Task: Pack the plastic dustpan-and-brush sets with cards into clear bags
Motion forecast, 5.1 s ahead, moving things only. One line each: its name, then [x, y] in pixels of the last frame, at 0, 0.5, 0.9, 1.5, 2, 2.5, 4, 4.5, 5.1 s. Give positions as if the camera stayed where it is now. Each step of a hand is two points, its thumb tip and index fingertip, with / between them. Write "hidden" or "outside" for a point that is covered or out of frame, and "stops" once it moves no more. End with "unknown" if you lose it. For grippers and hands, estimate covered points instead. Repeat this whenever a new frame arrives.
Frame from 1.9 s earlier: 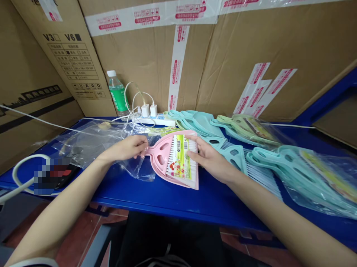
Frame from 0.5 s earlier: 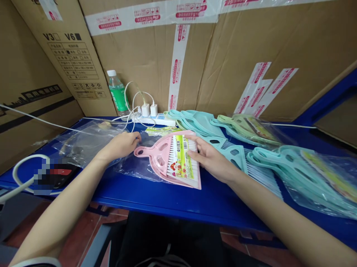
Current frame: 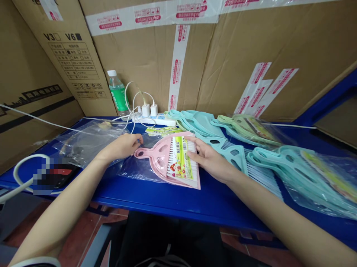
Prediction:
pink dustpan-and-brush set: [173, 159] [172, 160] [173, 160] [172, 160] [163, 160] [160, 158] stops
yellow-green printed card: [182, 159] [181, 160] [180, 160] [179, 160] [176, 160] [174, 159] [175, 158] stops
clear plastic bag: [144, 159] [147, 161] [147, 161] [147, 161] [148, 161] [151, 161] stops
left hand: [138, 145]/[141, 147] [137, 146]/[140, 147] [138, 149]/[141, 147] [137, 152]/[139, 148] [132, 144]/[137, 143] [128, 141]/[133, 141] [128, 143]/[134, 147] stops
right hand: [184, 152]/[180, 139] [183, 154]/[179, 141] [182, 154]/[178, 142] [182, 154]/[178, 142] [181, 154]/[178, 143] [180, 155]/[178, 144] [178, 166]/[166, 159] [179, 166]/[169, 154] [179, 167]/[168, 156]

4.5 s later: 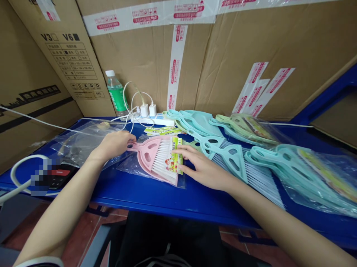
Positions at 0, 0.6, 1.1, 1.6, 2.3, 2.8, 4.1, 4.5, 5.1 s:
yellow-green printed card: [175, 156] [175, 156] [175, 156] [175, 156] [175, 156] [169, 155] [167, 155] [160, 155] [158, 158]
left hand: [127, 142]/[132, 146] [127, 143]/[133, 145] [126, 142]/[133, 145] [126, 142]/[132, 145] [131, 143]/[139, 144] [127, 144]/[139, 144] [127, 144]/[139, 144] [123, 143]/[133, 143] [125, 141]/[134, 141]
right hand: [177, 165]/[167, 154] [177, 166]/[167, 156] [177, 166]/[167, 155] [177, 165]/[169, 153] [178, 165]/[168, 153] [172, 167]/[165, 152] [175, 164]/[172, 149] [176, 165]/[174, 150] [175, 167]/[169, 152]

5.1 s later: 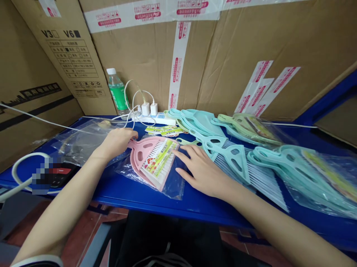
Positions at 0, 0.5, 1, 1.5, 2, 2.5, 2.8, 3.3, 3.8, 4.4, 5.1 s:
left hand: [126, 140]/[135, 140] [127, 138]/[136, 139] [131, 137]/[130, 139] [134, 136]/[133, 139] [135, 138]/[137, 140] [138, 139]/[142, 139] [138, 140]/[142, 140] stops

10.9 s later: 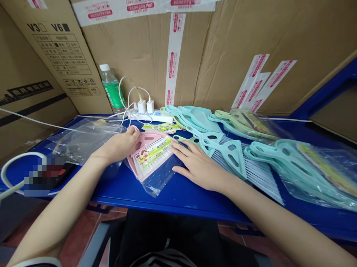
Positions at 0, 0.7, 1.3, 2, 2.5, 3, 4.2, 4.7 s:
pink dustpan-and-brush set: [150, 152] [154, 151] [155, 149] [158, 147] stops
yellow-green printed card: [155, 151] [157, 153] [159, 152] [162, 152] stops
clear plastic bag: [150, 158] [155, 159] [156, 158] [158, 155] stops
left hand: [136, 142]/[138, 139] [142, 141]/[148, 137] [160, 176]/[160, 164] [148, 164]/[149, 167] [160, 159]/[154, 166] [154, 160]/[151, 165] [143, 164]/[142, 169] [147, 181]/[143, 171]
right hand: [170, 167]/[168, 149] [180, 155]/[171, 156] [175, 156]/[175, 156] [177, 155]/[177, 162] [171, 157]/[174, 160] [180, 152]/[174, 157] [176, 162]/[176, 166] [179, 162]/[178, 168]

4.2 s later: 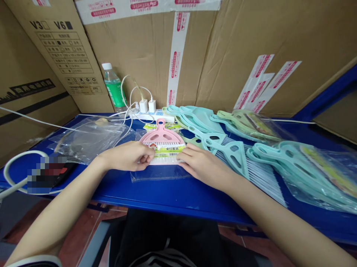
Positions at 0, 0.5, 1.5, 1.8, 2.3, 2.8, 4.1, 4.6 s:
left hand: [145, 164]/[144, 168] [149, 181]/[145, 170] [144, 191]/[155, 172] [144, 174]/[150, 175] [150, 155]/[145, 161] [149, 152]/[143, 158] [145, 152]/[142, 153] [145, 152]/[145, 156]
right hand: [178, 162]/[178, 166] [181, 162]/[180, 168] [186, 157]/[185, 165] [181, 165]/[183, 168] [182, 156]/[183, 164] [183, 154]/[181, 159] [184, 156]/[169, 159] [180, 160]/[166, 159]

